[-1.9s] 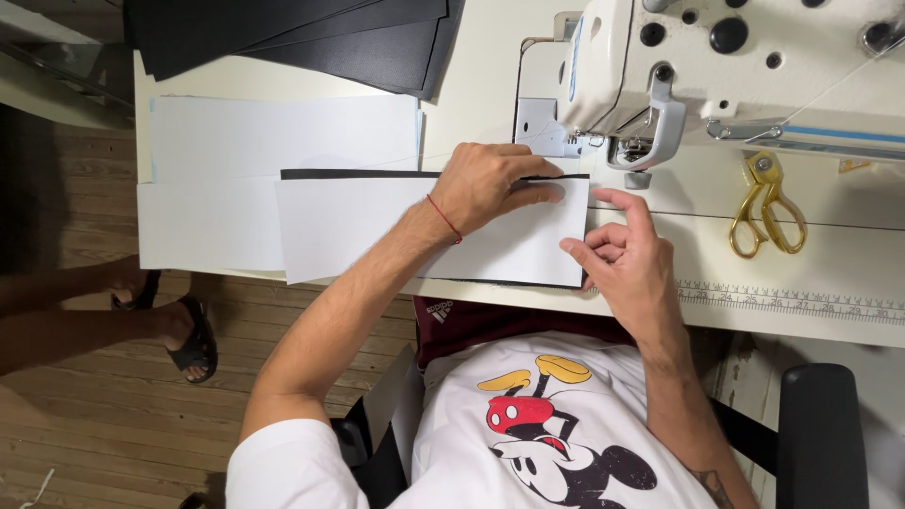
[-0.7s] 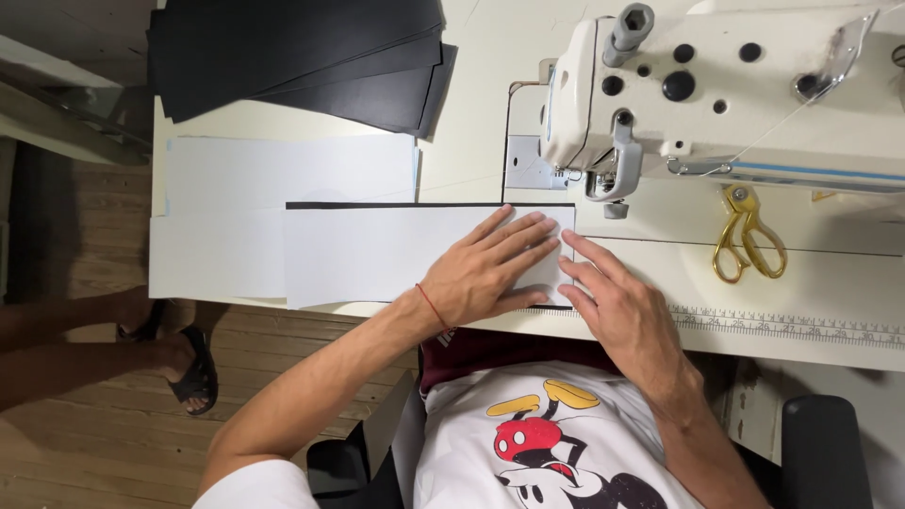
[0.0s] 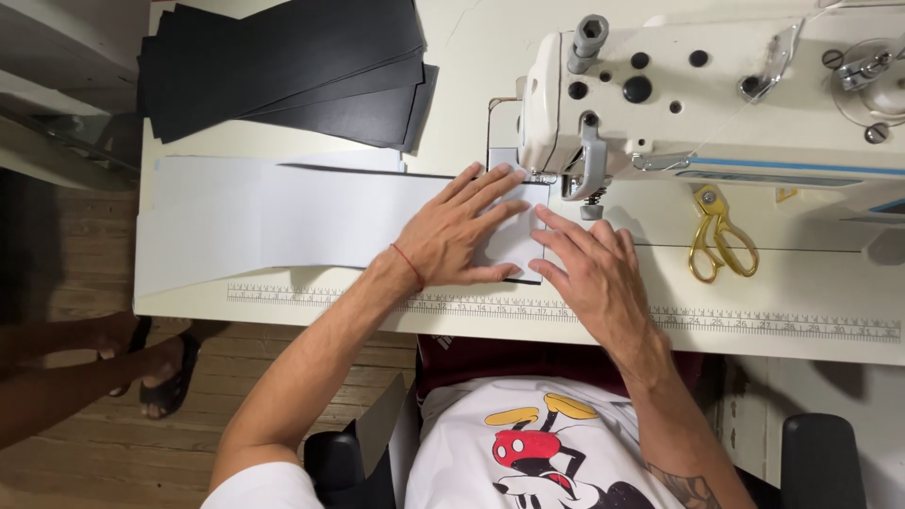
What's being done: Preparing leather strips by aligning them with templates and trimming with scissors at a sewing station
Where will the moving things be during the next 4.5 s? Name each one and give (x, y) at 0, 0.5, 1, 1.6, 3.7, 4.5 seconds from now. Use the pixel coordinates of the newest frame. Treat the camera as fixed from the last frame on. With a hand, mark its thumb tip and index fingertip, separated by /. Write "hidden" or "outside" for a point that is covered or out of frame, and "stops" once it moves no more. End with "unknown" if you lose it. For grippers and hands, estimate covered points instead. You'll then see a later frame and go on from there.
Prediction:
white lining strip: (403, 223) (399, 210) (396, 208) (393, 206) (393, 208) (399, 198)
black leather strip: (406, 174) (405, 163) (401, 161) (399, 162) (403, 161) (405, 151)
left hand: (520, 276)/(530, 201) (528, 251)/(536, 191) (528, 247)/(535, 188) (527, 248)/(536, 186) (525, 249)/(534, 184) (531, 233)/(533, 177)

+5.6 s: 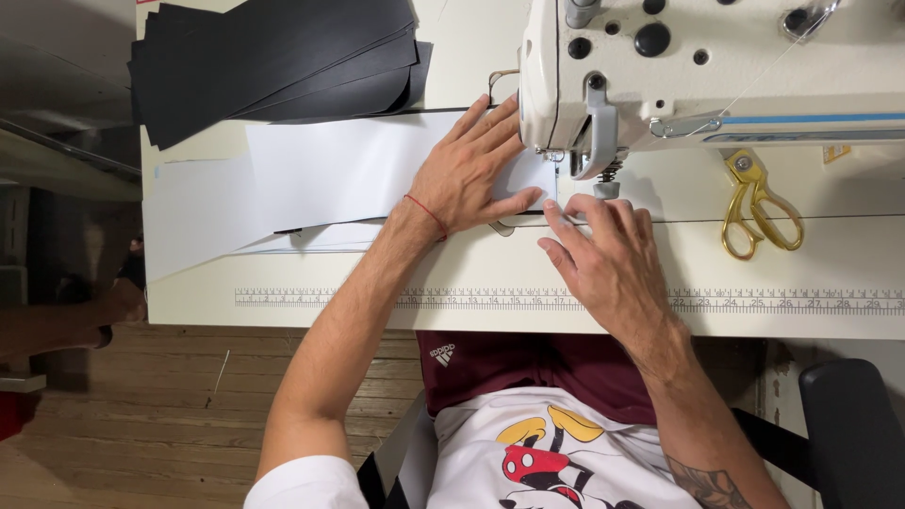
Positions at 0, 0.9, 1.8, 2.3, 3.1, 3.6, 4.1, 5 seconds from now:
white lining strip: (396, 167) (394, 149) (394, 136) (389, 134) (391, 126) (389, 119) (388, 122) (369, 176)
black leather strip: (404, 113) (404, 90) (408, 77) (408, 71) (412, 61) (410, 56) (413, 54) (405, 218)
gold-handled scissors: (755, 198) (755, 198) (755, 198) (755, 198) (755, 198) (755, 198) (755, 198) (743, 240)
left hand: (543, 191)/(541, 130) (549, 180)/(547, 110) (537, 163)/(544, 121) (537, 163)/(541, 114) (533, 149)/(551, 99) (536, 142)/(549, 91) (539, 147)/(528, 114) (503, 123)/(465, 67)
right hand: (545, 240)/(549, 207) (542, 228)/(552, 182) (544, 226)/(554, 184) (734, 269)/(775, 224) (867, 275)/(904, 341) unknown

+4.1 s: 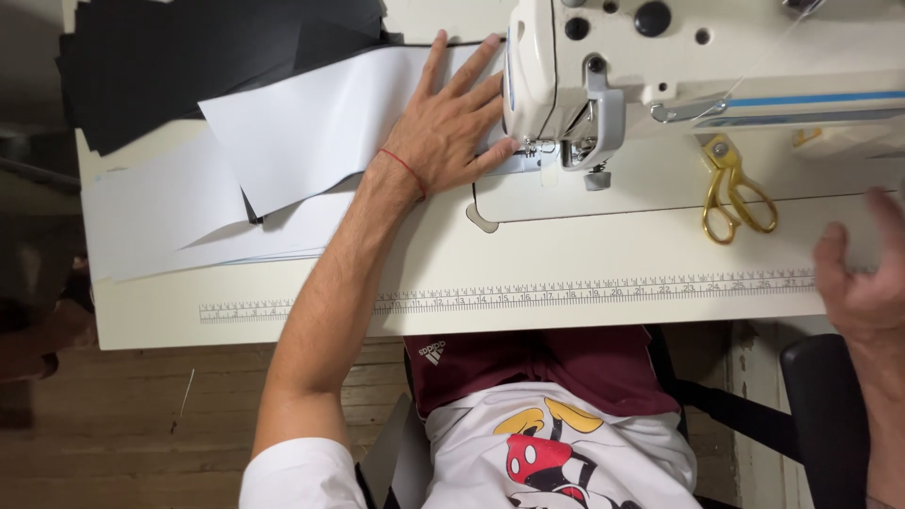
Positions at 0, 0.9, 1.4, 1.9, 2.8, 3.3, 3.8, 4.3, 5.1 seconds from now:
white lining strip: (361, 117) (336, 176) (302, 217) (281, 242) (323, 240) (325, 238) (326, 238) (318, 240) (338, 233)
black leather strip: (385, 45) (384, 217) (348, 266) (339, 282) (316, 188) (326, 186) (325, 187) (308, 186) (370, 173)
gold-handled scissors: (733, 184) (723, 226) (475, 283) (472, 297) (485, 277) (486, 277) (489, 276) (488, 277) (490, 234)
left hand: (519, 140)/(505, 106) (479, 117)/(438, 59) (349, 129)/(316, 112) (345, 129)/(346, 127) (447, 157)/(443, 159) (462, 168)/(456, 165) (459, 168)/(448, 167) (432, 144)/(441, 144) (433, 113)/(438, 94)
right hand: (838, 227)/(876, 193) (728, 276)/(789, 243) (520, 296)/(470, 323) (512, 340)/(482, 338) (526, 293)/(483, 334) (523, 297)/(483, 327) (522, 299)/(486, 326) (519, 305)/(486, 327) (492, 267)/(480, 275)

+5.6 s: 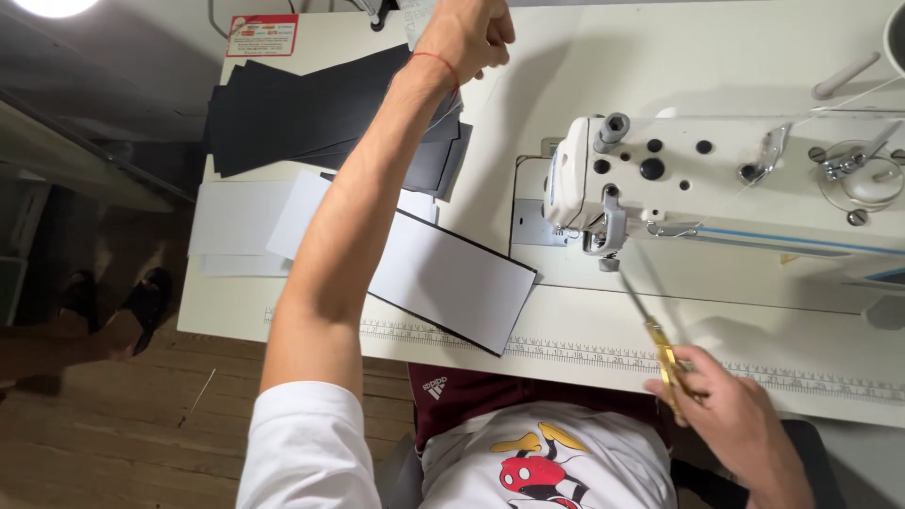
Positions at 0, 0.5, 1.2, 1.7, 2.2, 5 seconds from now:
black leather strip: (431, 226) (431, 226) (431, 226) (431, 226) (431, 226) (407, 299)
gold-handled scissors: (658, 336) (529, 335) (386, 301) (267, 211) (577, 359) (695, 250)
left hand: (495, 61)/(506, 47) (173, 89)/(201, 85) (81, 126)/(146, 174) (132, 112)/(114, 176) outside/(486, 8) (526, 312)/(512, 276)
right hand: (647, 389)/(658, 365) (554, 380)/(544, 358) (406, 337)/(391, 349) (295, 200)/(274, 251) (575, 412)/(575, 378) unknown

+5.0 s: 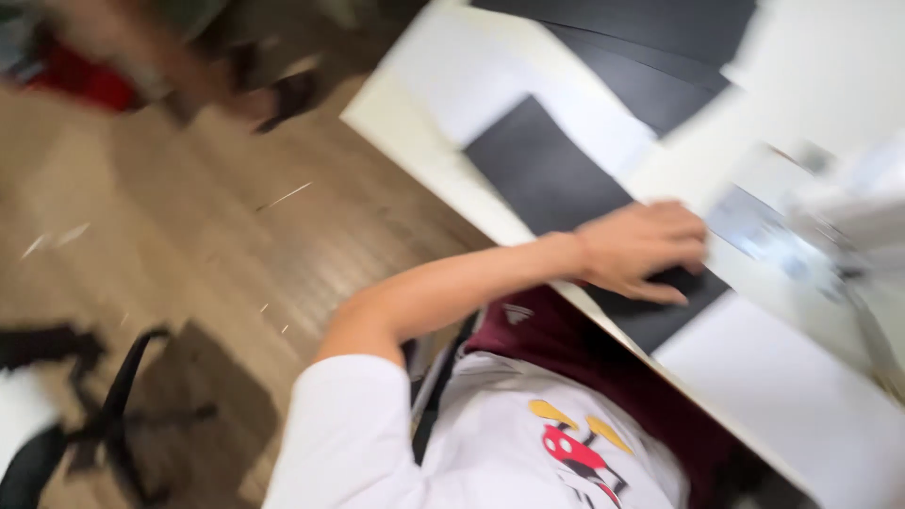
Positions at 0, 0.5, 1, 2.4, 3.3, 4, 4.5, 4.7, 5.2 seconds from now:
white lining strip: hidden (844, 406) (847, 400) outside stops
black leather strip: (580, 212) (622, 200) (611, 210) (671, 190) stops
left hand: (686, 302)/(695, 264) (703, 308)/(718, 267) (706, 319)/(716, 278) (708, 307)/(761, 277) (745, 254)/(764, 219) (741, 249)/(754, 235) (731, 255)/(742, 247) (757, 253)/(744, 228) (752, 221)/(740, 214)

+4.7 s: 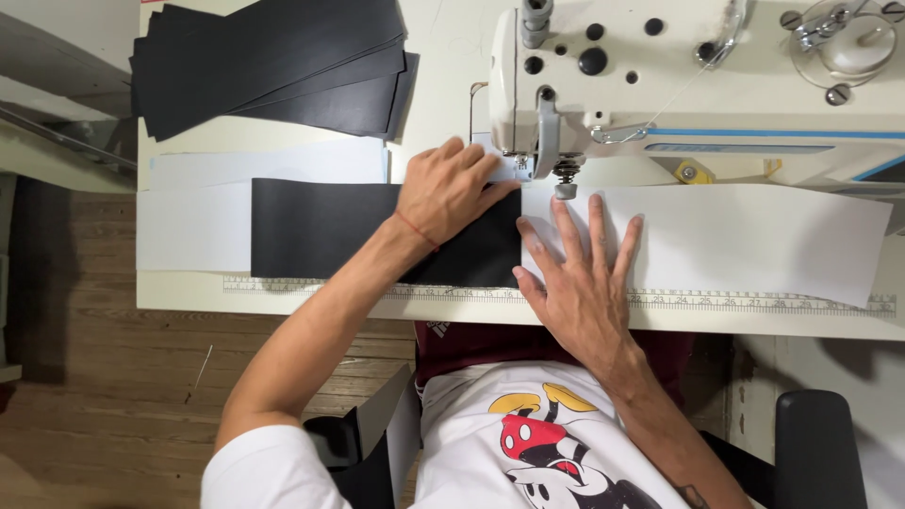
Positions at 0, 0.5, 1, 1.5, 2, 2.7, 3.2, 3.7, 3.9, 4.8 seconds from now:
white lining strip: (704, 240) (706, 239) (701, 244) (694, 240) (691, 234) (692, 214) (685, 213) (692, 234) (688, 242) (682, 211)
black leather strip: (382, 230) (382, 230) (382, 230) (373, 234) (372, 227) (374, 207) (374, 201) (376, 207) (376, 198) (373, 197)
left hand: (515, 183)/(490, 171) (497, 154)/(484, 157) (457, 113)/(473, 109) (515, 209)/(493, 138) (521, 248)/(517, 184) (522, 231)/(522, 174) (517, 230)/(522, 173) (517, 239)/(523, 188) (517, 230)/(523, 180) (514, 221)/(522, 168)
right hand: (514, 270)/(521, 227) (515, 269)/(522, 226) (515, 270)/(519, 224) (547, 169)/(579, 161) (517, 246)/(531, 189) (515, 232)/(524, 181) (513, 233)/(521, 180) (511, 243)/(524, 193) (514, 241)/(527, 189) (511, 228)/(522, 177)

